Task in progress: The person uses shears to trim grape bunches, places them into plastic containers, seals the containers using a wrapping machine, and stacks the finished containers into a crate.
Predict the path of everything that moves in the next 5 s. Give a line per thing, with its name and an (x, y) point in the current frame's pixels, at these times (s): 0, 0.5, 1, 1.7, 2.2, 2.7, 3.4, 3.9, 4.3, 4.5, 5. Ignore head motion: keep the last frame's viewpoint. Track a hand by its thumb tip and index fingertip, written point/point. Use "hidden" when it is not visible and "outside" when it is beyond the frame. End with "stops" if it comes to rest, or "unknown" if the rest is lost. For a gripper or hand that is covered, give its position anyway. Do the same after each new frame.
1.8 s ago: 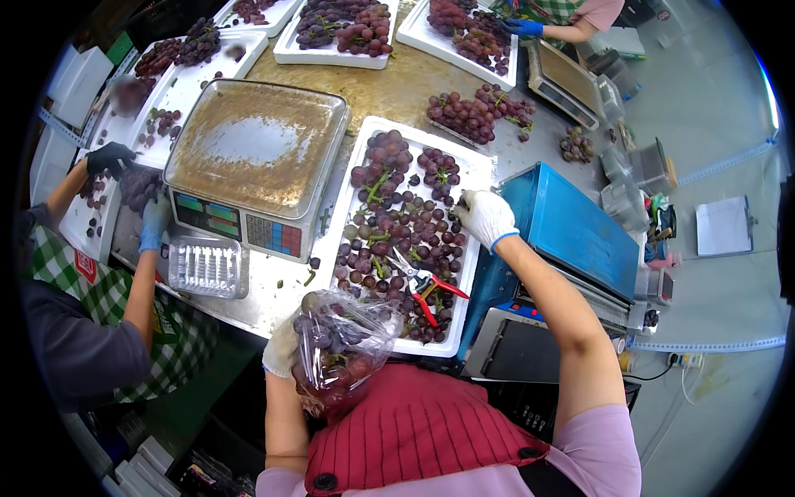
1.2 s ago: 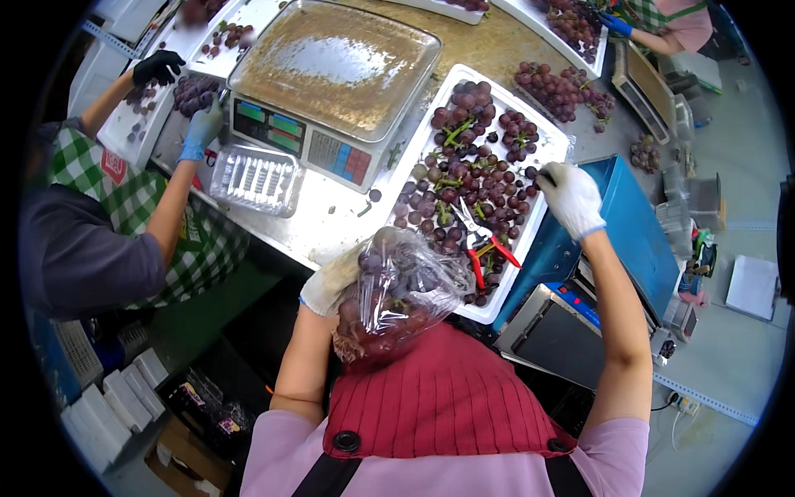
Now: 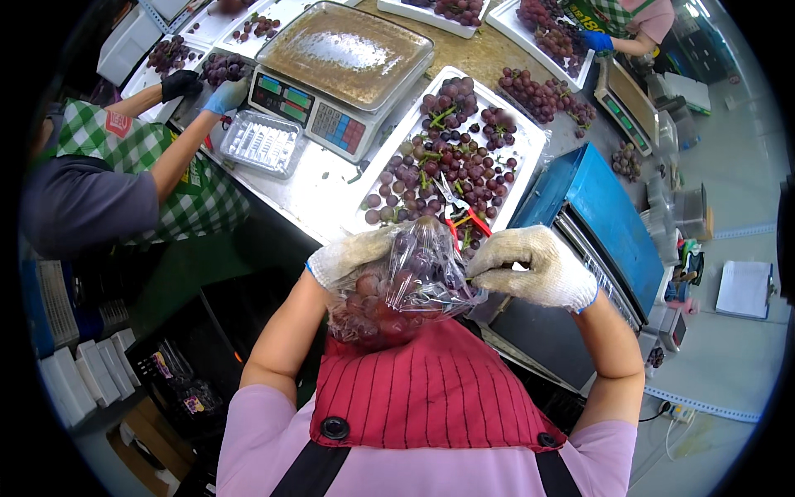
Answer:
left hand: (376, 237)/(402, 226) (384, 240)/(411, 231) (386, 240)/(412, 225) (379, 236)/(405, 221) (381, 232)/(409, 220) (391, 237)/(413, 229) (391, 237)/(416, 229) (386, 240)/(404, 228) (392, 235)/(412, 220) (390, 244)/(408, 230) (393, 243)/(409, 228)
right hand: (481, 285)/(473, 272) (477, 303)/(467, 293) (476, 303)/(466, 287) (456, 304)/(458, 288) (455, 319)/(456, 305) (467, 305)/(469, 293) (483, 293)/(481, 284) (478, 274)/(479, 264) (500, 259)/(494, 261) (483, 251)/(478, 254) (439, 278)/(430, 271)

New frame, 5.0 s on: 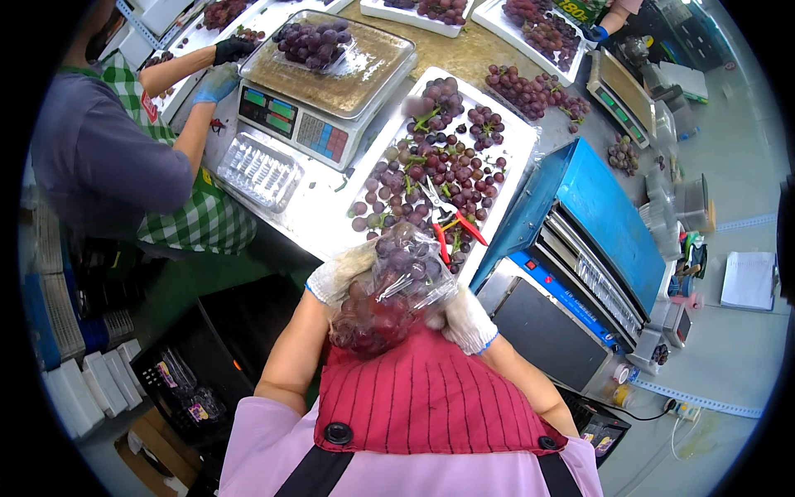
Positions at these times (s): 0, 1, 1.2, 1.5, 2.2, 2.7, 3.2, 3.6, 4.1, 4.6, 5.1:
film-wrapped tray of red grapes: (390, 291) (376, 294) (376, 295) (380, 295) (382, 301) (412, 317) (540, 347) (591, 322) (565, 295) (551, 296) (538, 308)
left hand: (377, 251)/(395, 235) (360, 256)/(380, 240) (364, 253)/(387, 238) (364, 266)/(389, 239) (378, 265)/(404, 247) (412, 273)/(432, 267) (540, 293)/(555, 290) (606, 289)/(606, 279) (576, 278)/(569, 265) (564, 276)/(556, 265) (523, 297)/(527, 283)
right hand: (425, 284)/(417, 278) (435, 271)/(429, 254) (438, 262)/(432, 262) (457, 245)/(451, 252) (431, 273)/(429, 257) (486, 300)/(456, 288) (600, 315)/(579, 306) (605, 353)/(620, 324) (666, 242)/(666, 238) (661, 239)/(659, 238) (656, 238)/(653, 237)

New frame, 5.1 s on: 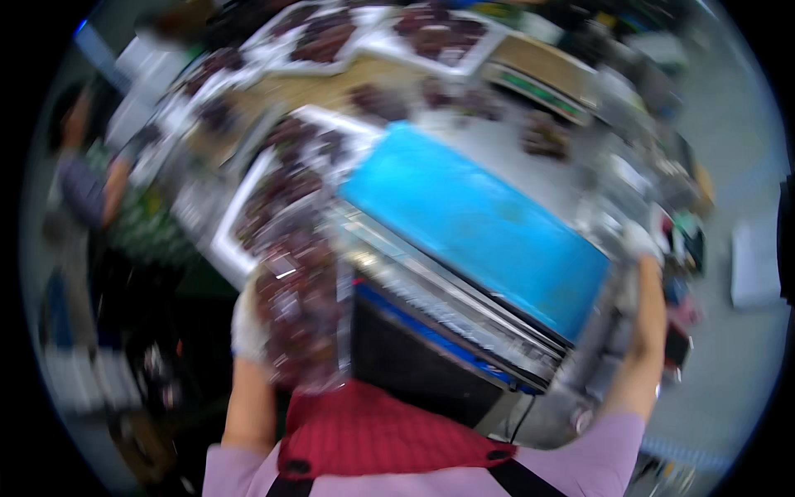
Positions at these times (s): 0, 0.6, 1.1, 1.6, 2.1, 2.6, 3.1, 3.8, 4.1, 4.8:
film-wrapped tray of red grapes: (302, 296) (288, 270) (233, 256) (313, 311) (329, 345) (338, 352) (334, 348) (346, 347) (338, 341) (337, 338)
clear clamshell container with purple label: (617, 201) (612, 189) (351, 297) (349, 287) (361, 295) (364, 297) (360, 295) stops
left hand: (255, 272)/(280, 266) (232, 244)/(258, 227) (190, 226)/(215, 224) (290, 283)/(344, 268) (338, 353)/(387, 334) (359, 362)/(396, 352) (357, 358)/(397, 345) (348, 335)/(367, 315) (285, 246)/(295, 234) (297, 264)/(314, 262)
right hand: (622, 234)/(621, 235) (614, 254)/(625, 231) (313, 384)/(319, 369) (375, 356)/(410, 330) (391, 366)/(420, 337) (400, 367)/(419, 339) (382, 407)/(388, 385) (406, 366)/(412, 343) (410, 394)/(414, 378) (398, 390)/(404, 367)

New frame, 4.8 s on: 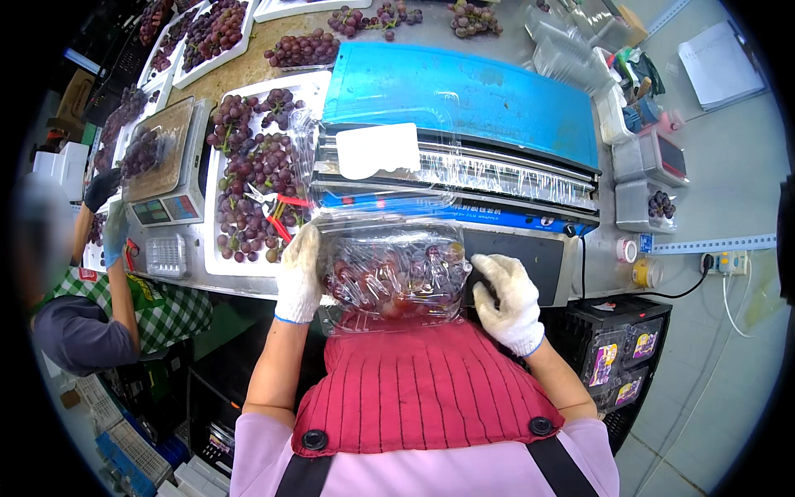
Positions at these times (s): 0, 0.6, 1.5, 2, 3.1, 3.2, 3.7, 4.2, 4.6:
film-wrapped tray of red grapes: (395, 276) (391, 282) (390, 279) (399, 283) (395, 272) (397, 278) (274, 371) (230, 440) (234, 423)
clear clamshell container with purple label: (390, 224) (384, 230) (382, 229) (398, 270) (395, 271) (396, 275) (275, 364) (228, 441) (232, 423)
left hand: (311, 229)/(324, 220) (319, 240)/(327, 231) (282, 200)/(306, 181) (312, 250)/(319, 223) (351, 330)/(343, 304) (323, 309)/(319, 271) (286, 398)/(245, 346) (250, 458)/(239, 442) (246, 434)/(245, 427)
right hand: (484, 288)/(478, 260) (452, 271)/(466, 228) (477, 284)/(478, 241) (502, 269)/(493, 236) (474, 288)/(470, 299) (482, 288)/(477, 287) (365, 354)/(350, 339) (252, 418)/(249, 413) (265, 412)/(267, 401)

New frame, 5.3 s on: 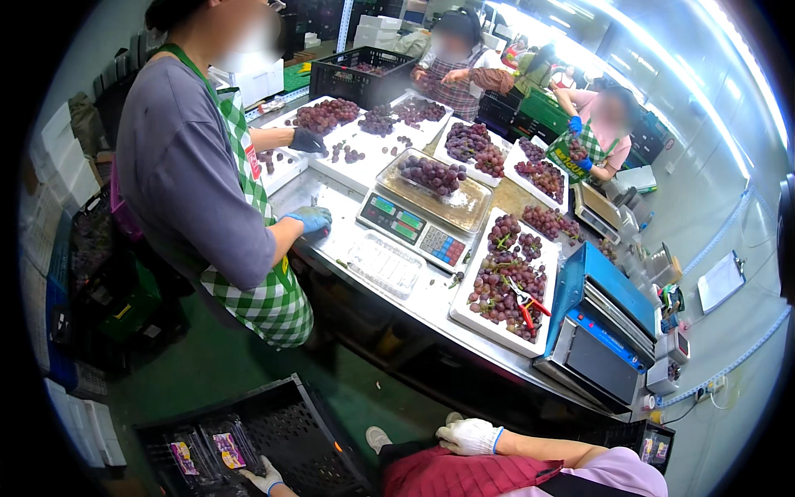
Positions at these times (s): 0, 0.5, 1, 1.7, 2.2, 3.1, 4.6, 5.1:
red-handled shears: (523, 302) (523, 302) (523, 302) (517, 305) (552, 309) (551, 334) (552, 253) (542, 222)
clear tray of dark purple grapes: (432, 175) (432, 175) (432, 175) (432, 175) (432, 175) (432, 175) (503, 242) (492, 220)
left hand: (238, 470)/(245, 459) (244, 478)/(248, 470) (379, 375)/(379, 367) (520, 362)/(515, 358) (536, 323)/(525, 319) (548, 320)/(545, 322) (492, 242)/(486, 243) (482, 224)/(478, 215)
right hand: (442, 444)/(447, 438) (449, 440)/(455, 436) (501, 420)/(501, 417) (513, 328)/(517, 329) (553, 331)/(554, 335) (541, 362)/(544, 327) (537, 262)/(537, 258) (525, 232)/(526, 229)

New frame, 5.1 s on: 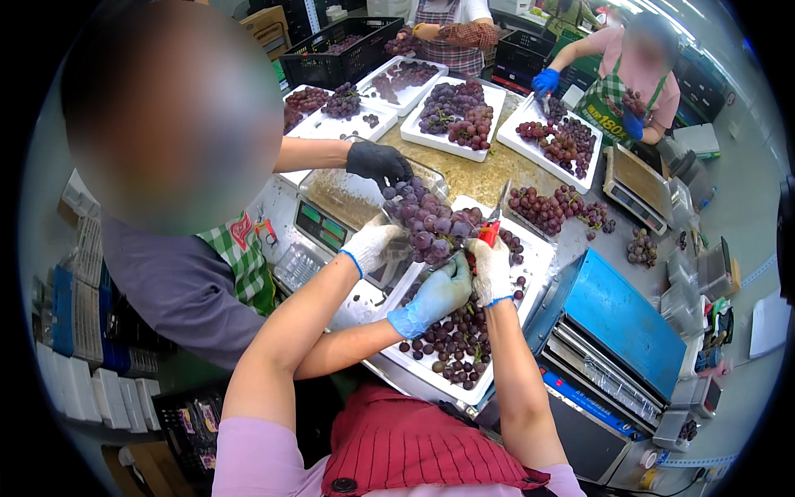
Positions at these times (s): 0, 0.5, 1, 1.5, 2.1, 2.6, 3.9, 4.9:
red-handled shears: (491, 227) (429, 183) (438, 177) (425, 251) (396, 346) (420, 335) (410, 327) (410, 327)
clear tray of dark purple grapes: (429, 221) (376, 193) stops
left hand: (402, 232)/(405, 218) (364, 210)/(362, 193) (368, 214)/(362, 197) (350, 233)/(346, 215) (415, 321)/(407, 327) (440, 314)/(432, 294) (354, 205)/(355, 200) (365, 198)/(368, 191)
right hand: (468, 241)/(474, 234) (418, 203)/(422, 203) (430, 195)/(442, 190) (421, 272)/(433, 259) (420, 220)/(420, 219) (416, 212)/(415, 213) (417, 211)/(414, 213) (406, 211)/(407, 209)

